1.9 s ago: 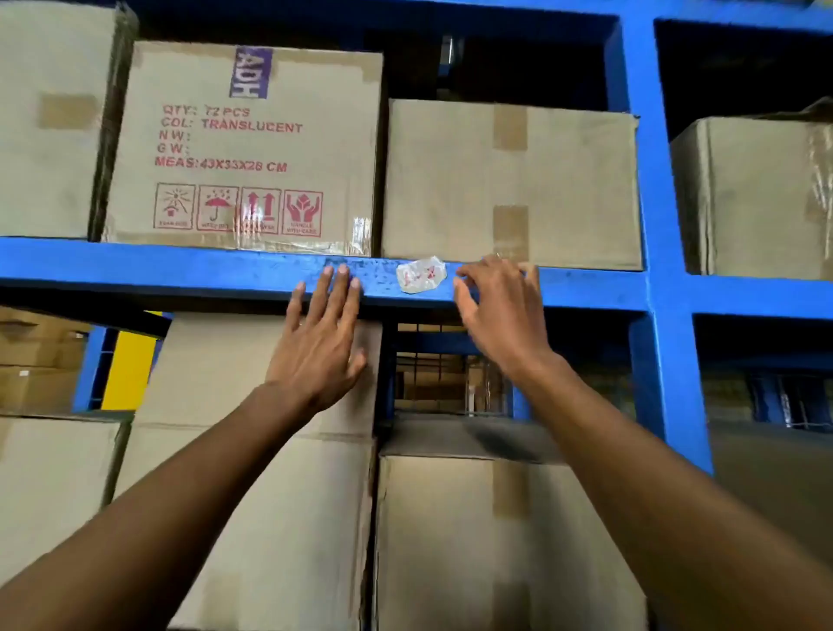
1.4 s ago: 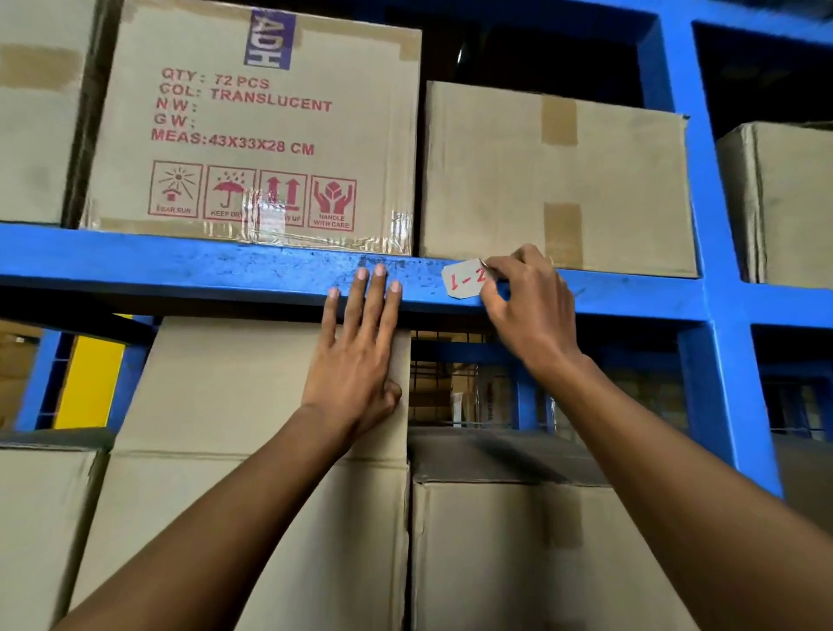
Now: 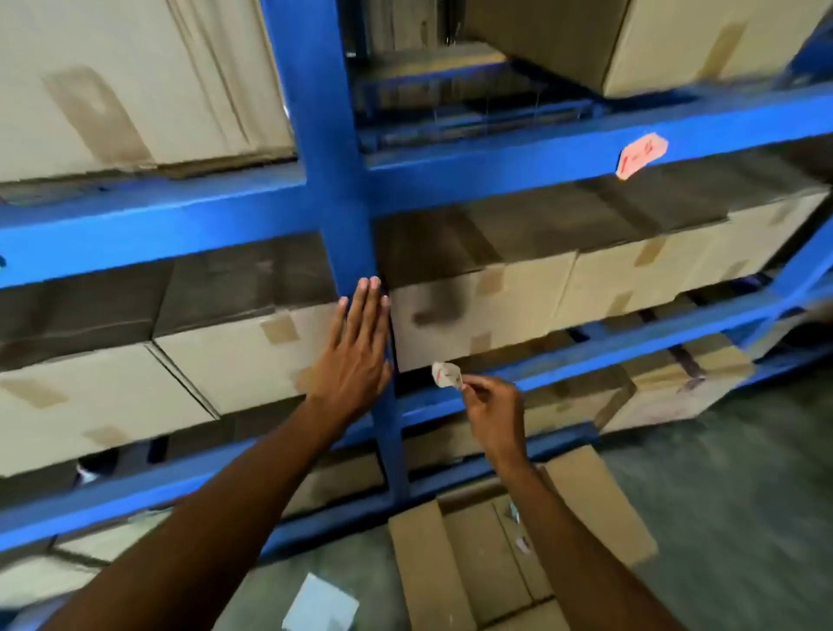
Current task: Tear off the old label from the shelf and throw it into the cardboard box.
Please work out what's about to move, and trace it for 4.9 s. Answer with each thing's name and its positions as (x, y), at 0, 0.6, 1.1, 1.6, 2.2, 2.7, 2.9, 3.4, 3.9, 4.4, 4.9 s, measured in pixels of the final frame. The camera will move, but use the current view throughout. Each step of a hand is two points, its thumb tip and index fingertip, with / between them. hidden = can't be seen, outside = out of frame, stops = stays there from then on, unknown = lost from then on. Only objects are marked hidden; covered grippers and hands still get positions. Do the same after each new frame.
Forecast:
worn white label marked 1-2: (446, 375) (488, 487) (516, 563) stops
worn teal label marked 1-4: outside outside outside outside outside outside outside (99, 305) (454, 434) (531, 501) (499, 514)

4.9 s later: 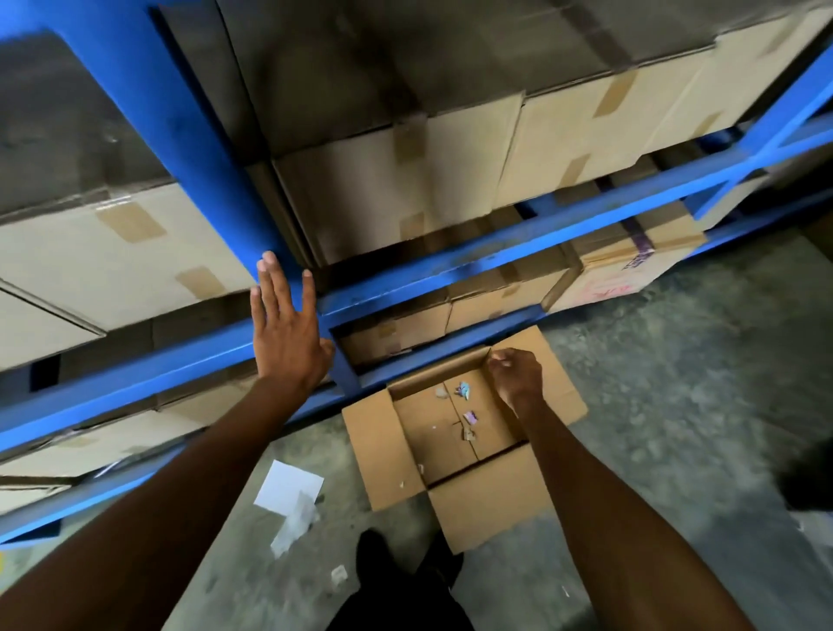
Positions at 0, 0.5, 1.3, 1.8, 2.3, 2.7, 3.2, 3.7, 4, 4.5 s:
worn orange label marked 1-3: hidden hidden hidden hidden hidden outside (424, 268) (451, 340) (427, 363) (427, 363)
left hand: (327, 339)/(302, 270) outside unknown
right hand: (493, 361)/(492, 360) outside unknown

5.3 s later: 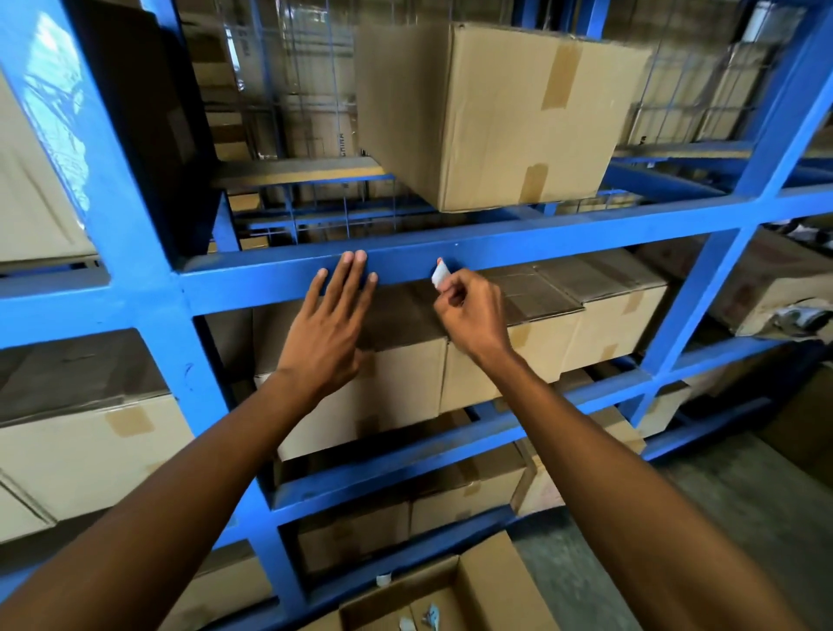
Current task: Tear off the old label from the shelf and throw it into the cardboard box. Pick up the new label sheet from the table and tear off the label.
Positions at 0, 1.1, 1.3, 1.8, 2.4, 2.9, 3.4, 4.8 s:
worn pink label marked 1-5: (441, 273) (413, 585) (419, 576) outside outside hidden hidden hidden
left hand: (360, 344)/(370, 271) (268, 537)/(256, 466) (266, 535)/(257, 467) (262, 533)/(257, 470) (422, 603)/(433, 547) unknown
right hand: (444, 297)/(442, 290) (411, 560)/(413, 561) (420, 547)/(421, 560) (421, 547)/(422, 556) outside/(531, 623) unknown

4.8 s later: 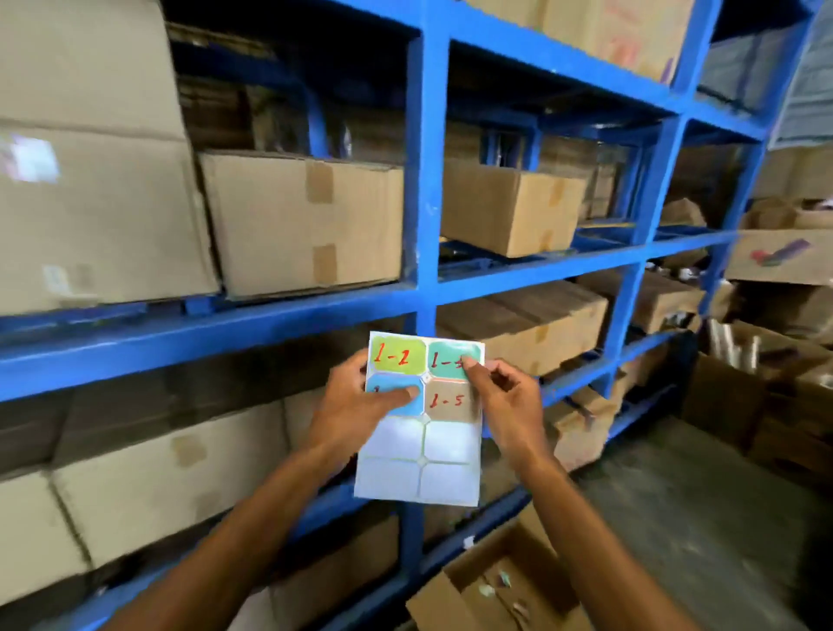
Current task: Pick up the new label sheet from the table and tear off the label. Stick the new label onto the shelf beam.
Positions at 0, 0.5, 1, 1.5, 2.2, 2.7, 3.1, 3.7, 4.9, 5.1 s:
white label sheet: (420, 419) (181, 319) (176, 204) (150, 138) (137, 90) (131, 86) (125, 89) (116, 88) (107, 65) (112, 69)
new lime green label marked 1-2: (397, 354) (171, 240) (154, 121) outside outside outside stops
new blue label marked 1-4: (394, 394) (164, 286) (161, 172) (117, 82) (146, 29) (147, 32) (143, 35) hidden hidden hidden
new teal label marked 1-3: (453, 360) (210, 243) (205, 135) (186, 54) (191, 45) (179, 46) (172, 48) (165, 44) (160, 33) (161, 37)
left hand: (417, 395)/(408, 365) (195, 282)/(175, 230) (179, 165)/(167, 121) (144, 76)/outside (161, 40)/outside (153, 46)/outside (147, 45)/outside (139, 29)/outside (131, 8)/outside (132, 18)/outside
right hand: (466, 362)/(464, 384) (182, 241)/(196, 226) (173, 133)/(175, 117) outside outside outside outside outside outside outside

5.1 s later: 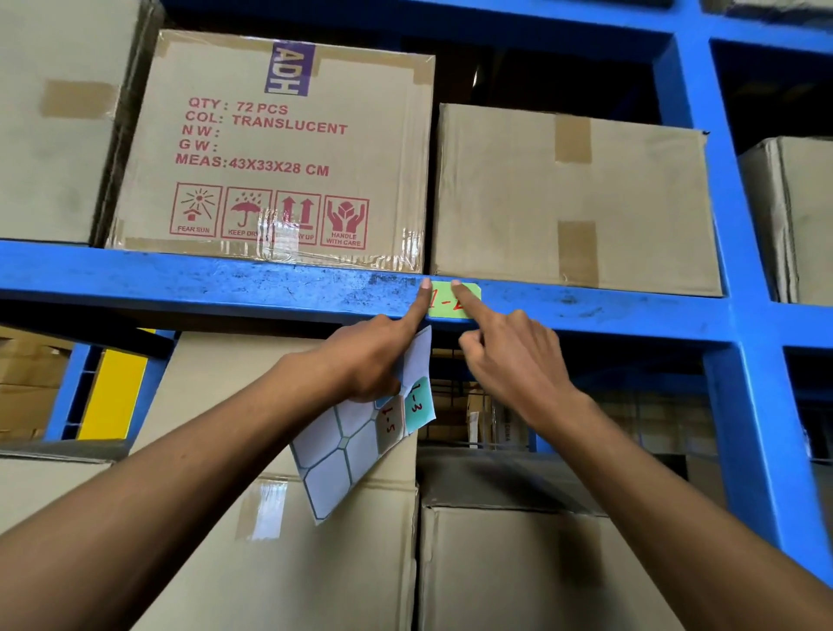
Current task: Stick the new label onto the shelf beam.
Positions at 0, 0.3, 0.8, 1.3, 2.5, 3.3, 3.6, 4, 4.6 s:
white label sheet: (364, 423) (378, 439) (467, 483) (402, 608) outside outside outside outside outside
new blue label marked 1-4: hidden (402, 384) (439, 443) (377, 538) outside outside outside outside outside
new teal label marked 1-3: (416, 403) (442, 408) (491, 390) (421, 495) outside outside outside outside hidden
left hand: (395, 379)/(427, 274) (409, 391)/(421, 281) (433, 438)/(443, 373) (367, 593)/(390, 485) outside outside outside outside outside
right hand: (473, 321)/(460, 265) (514, 339)/(509, 292) (480, 440)/(467, 424) (414, 533)/(408, 532) outside outside outside outside outside

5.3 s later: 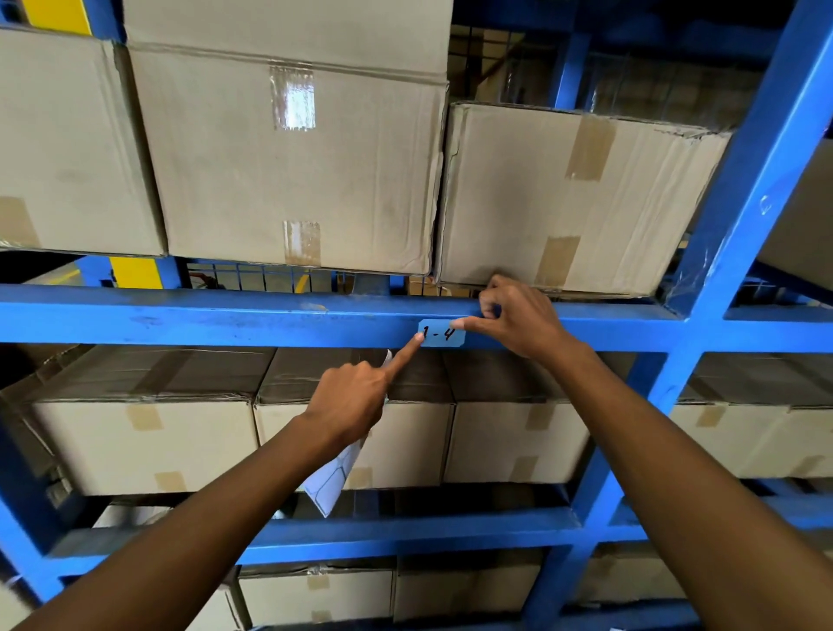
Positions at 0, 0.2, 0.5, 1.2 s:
white label sheet: (331, 475) (332, 468) (333, 491) (696, 486)
left hand: (376, 378)/(416, 317) (384, 371)/(417, 311) (379, 394)/(418, 333) (675, 420)/(652, 359)
right hand: (455, 324)/(493, 322) (456, 331)/(492, 325) (457, 341)/(493, 322) (753, 392)/(743, 415)

